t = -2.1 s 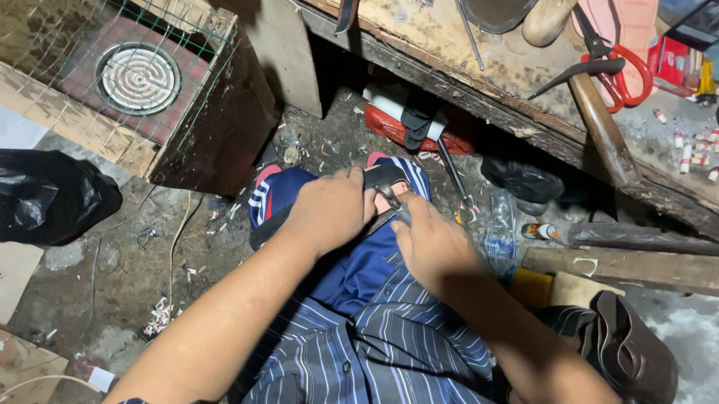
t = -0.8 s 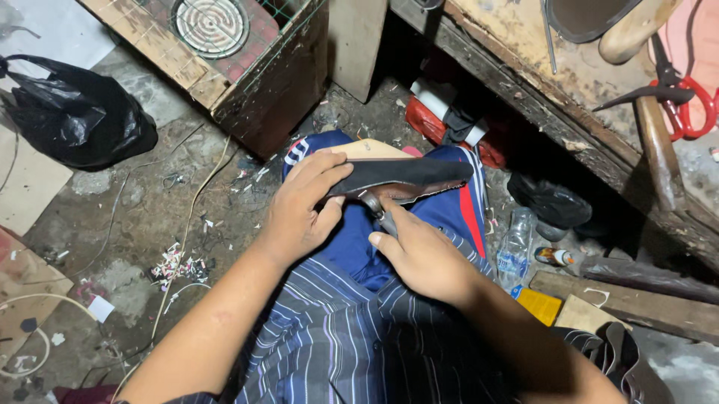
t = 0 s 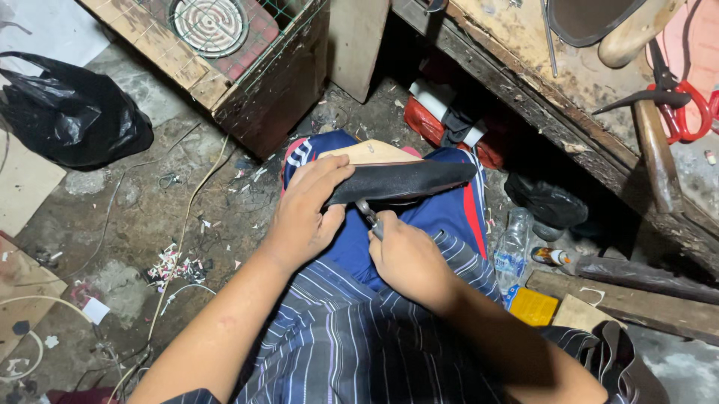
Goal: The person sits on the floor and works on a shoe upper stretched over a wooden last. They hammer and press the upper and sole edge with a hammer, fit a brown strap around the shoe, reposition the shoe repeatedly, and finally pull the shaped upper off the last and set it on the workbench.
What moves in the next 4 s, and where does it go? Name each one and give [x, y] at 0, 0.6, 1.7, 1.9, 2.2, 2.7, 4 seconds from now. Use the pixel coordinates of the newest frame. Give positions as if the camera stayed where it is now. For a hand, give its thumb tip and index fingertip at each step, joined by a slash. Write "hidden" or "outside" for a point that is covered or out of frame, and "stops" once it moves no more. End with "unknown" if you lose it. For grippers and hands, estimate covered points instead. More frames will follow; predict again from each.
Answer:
black shoe upper on wooden last: [382, 177] [392, 176] [402, 178] [403, 178] [404, 180] [404, 181] [409, 177]
metal pincers with grey handles: [375, 227] [413, 218] [426, 214] [435, 211] [437, 218] [432, 215] [431, 208]
left hand: [340, 207]/[350, 168] [364, 204]/[364, 161] [393, 193]/[391, 156] [394, 196]/[392, 155] [392, 201]/[388, 159] [393, 203]/[388, 162] [417, 190]/[402, 160]
right hand: [372, 235]/[382, 227] [416, 232]/[422, 200] [419, 226]/[432, 194] [428, 229]/[431, 198] [433, 242]/[430, 234] [448, 232]/[449, 196] [442, 234]/[447, 221]

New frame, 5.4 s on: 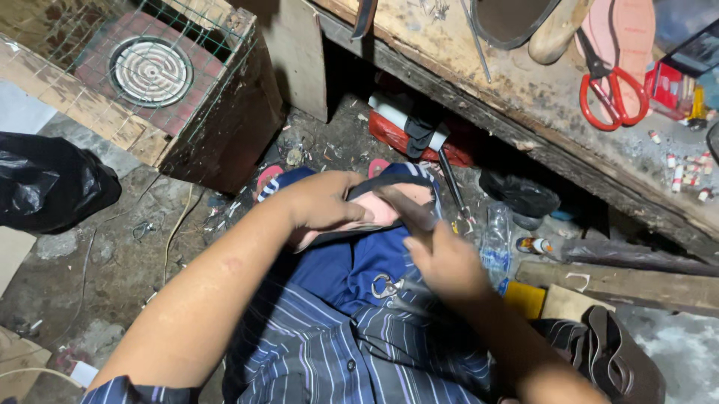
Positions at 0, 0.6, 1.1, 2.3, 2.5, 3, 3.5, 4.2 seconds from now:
black shoe upper on wooden last: [368, 210] [355, 219] [360, 216] [322, 212] [311, 229] [320, 208] [319, 207] [331, 217]
metal pincers with grey handles: [407, 295] [407, 295] [407, 295] [407, 295] [407, 295] [405, 281] [351, 254] [342, 255]
wooden-handled cobbler's hammer: [413, 215] [383, 235] [397, 246] [588, 138] stops
left hand: [370, 219]/[372, 198] [323, 248]/[326, 215] [327, 246]/[329, 214] [286, 211]/[252, 177] [293, 248]/[280, 203] [302, 237]/[283, 202] [303, 246]/[301, 193] [306, 250]/[308, 206]
right hand: [425, 238]/[438, 224] [389, 261]/[398, 232] [376, 259]/[389, 233] [363, 208]/[363, 199] [349, 240]/[349, 220] [407, 305]/[409, 274] [351, 270]/[346, 231] [340, 262]/[340, 239]

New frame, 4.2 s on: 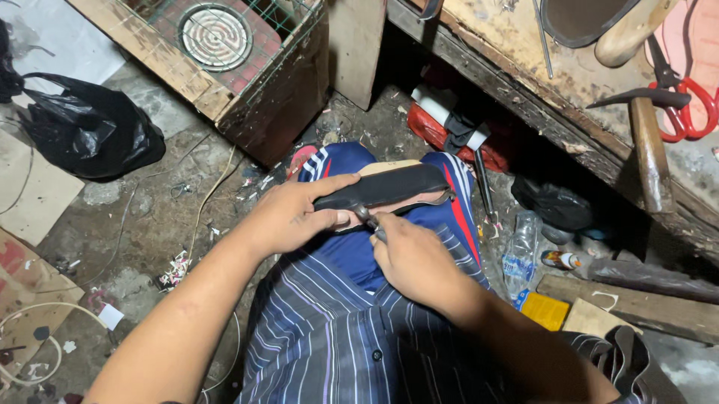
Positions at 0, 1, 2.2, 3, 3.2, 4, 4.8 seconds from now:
black shoe upper on wooden last: [371, 193] [376, 191] [373, 192] [365, 180] [366, 178] [374, 189] [382, 184]
metal pincers with grey handles: [379, 230] [411, 280] [411, 280] [412, 267] [456, 244] [371, 235] [384, 226]
left hand: [343, 221]/[349, 180] [338, 221]/[347, 176] [340, 223]/[342, 176] [334, 210]/[349, 168] [338, 213]/[351, 174] [339, 205]/[354, 181] [359, 203]/[370, 172]

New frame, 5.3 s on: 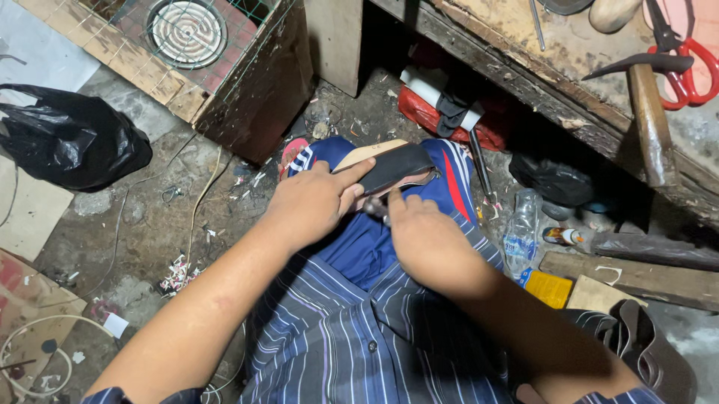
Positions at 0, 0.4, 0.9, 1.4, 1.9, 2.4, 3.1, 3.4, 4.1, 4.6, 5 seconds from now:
black shoe upper on wooden last: [376, 172] [378, 171] [380, 171] [376, 169] [380, 168] [366, 193] [364, 196] [368, 193] [367, 192] [363, 189] [367, 171]
metal pincers with grey handles: [382, 213] [383, 207] [400, 218] [440, 280] stops
wooden-handled cobbler's hammer: [649, 114] [649, 114] [649, 114] [649, 114] [644, 103] [504, 204] [476, 209] [460, 216] [401, 217] [403, 201] [469, 185]
left hand: [359, 191]/[370, 161] [364, 190]/[374, 156] [368, 187]/[371, 149] [374, 187]/[364, 141] [374, 202]/[367, 145] [343, 219]/[351, 189] [348, 218]/[356, 191] [350, 218]/[355, 193] [356, 218]/[361, 193] [353, 213]/[357, 189] [333, 206]/[343, 159]
right hand: [406, 228]/[401, 196] [407, 223]/[406, 205] [418, 232]/[415, 201] [466, 284]/[461, 237] [613, 137]/[659, 117] [483, 234]/[481, 218] [432, 221]/[446, 204] [432, 230]/[446, 210] [412, 244]/[425, 219] [419, 217]/[433, 195] [470, 215]/[484, 186]

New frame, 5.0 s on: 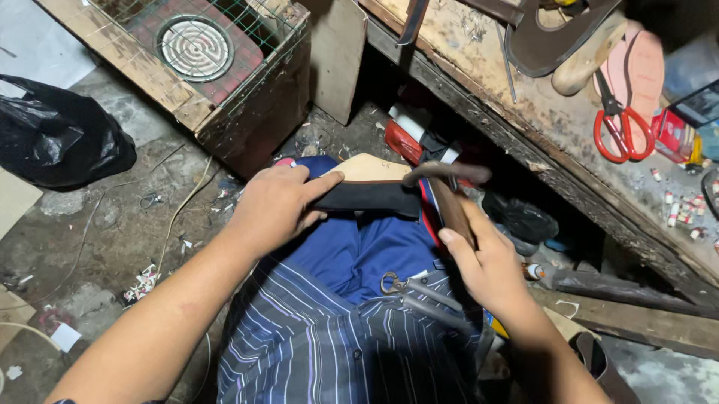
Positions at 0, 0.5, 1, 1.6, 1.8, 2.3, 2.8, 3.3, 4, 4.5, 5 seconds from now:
black shoe upper on wooden last: [357, 191] [352, 193] [332, 192] [379, 223] [387, 229] [334, 208] [322, 211] [349, 227] [384, 205] [383, 203] [361, 207]
metal pincers with grey handles: [425, 299] [425, 299] [425, 299] [425, 299] [425, 299] [428, 300] [431, 301] [425, 304] [416, 310] hidden hidden
wooden-handled cobbler's hammer: [449, 208] [382, 198] [587, 156] [595, 162] stops
left hand: [322, 220]/[336, 177] [321, 225]/[335, 182] [304, 229]/[299, 181] [349, 262]/[354, 213] [364, 280]/[361, 222] [308, 180]/[357, 190] [288, 183]/[340, 190] [344, 213]/[363, 200] [384, 233]/[377, 173] [394, 225]/[375, 182] [358, 246]/[345, 149]
right hand: [448, 238]/[460, 213] [400, 232]/[404, 187] [575, 184]/[598, 151] [431, 199]/[406, 188] [416, 196]/[382, 195] [380, 245]/[368, 211] [445, 315]/[443, 298] [344, 206]/[355, 147] [421, 174]/[419, 179] [394, 166]/[403, 185] [386, 242]/[398, 195]

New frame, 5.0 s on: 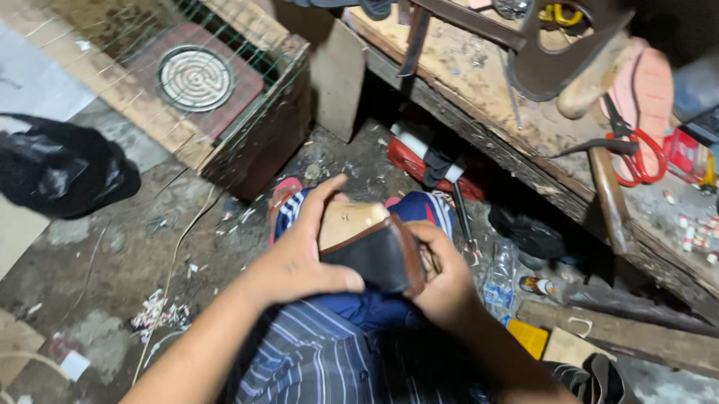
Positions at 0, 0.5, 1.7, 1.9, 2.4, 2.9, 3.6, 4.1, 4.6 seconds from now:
black shoe upper on wooden last: [365, 245] [326, 315] [329, 306] [335, 310] [309, 309] [280, 203] [307, 225] [283, 198] [278, 192]
metal pincers with grey handles: hidden hidden hidden hidden [435, 316] [469, 281] [353, 275] [318, 256] [295, 271]
left hand: [364, 289]/[347, 187] [329, 349]/[298, 256] [332, 333]/[342, 257] [344, 332]/[347, 259] [322, 338]/[297, 260] [267, 179]/[246, 138] [298, 192]/[293, 196] [263, 129]/[269, 144] [261, 143]/[275, 156]
right hand: [392, 278]/[403, 228] [363, 335]/[355, 299] [348, 276]/[351, 289] [340, 280]/[357, 287] [440, 328]/[454, 304] [444, 305]/[443, 262] [350, 291]/[348, 239] [320, 255]/[303, 248] [305, 230]/[261, 253]

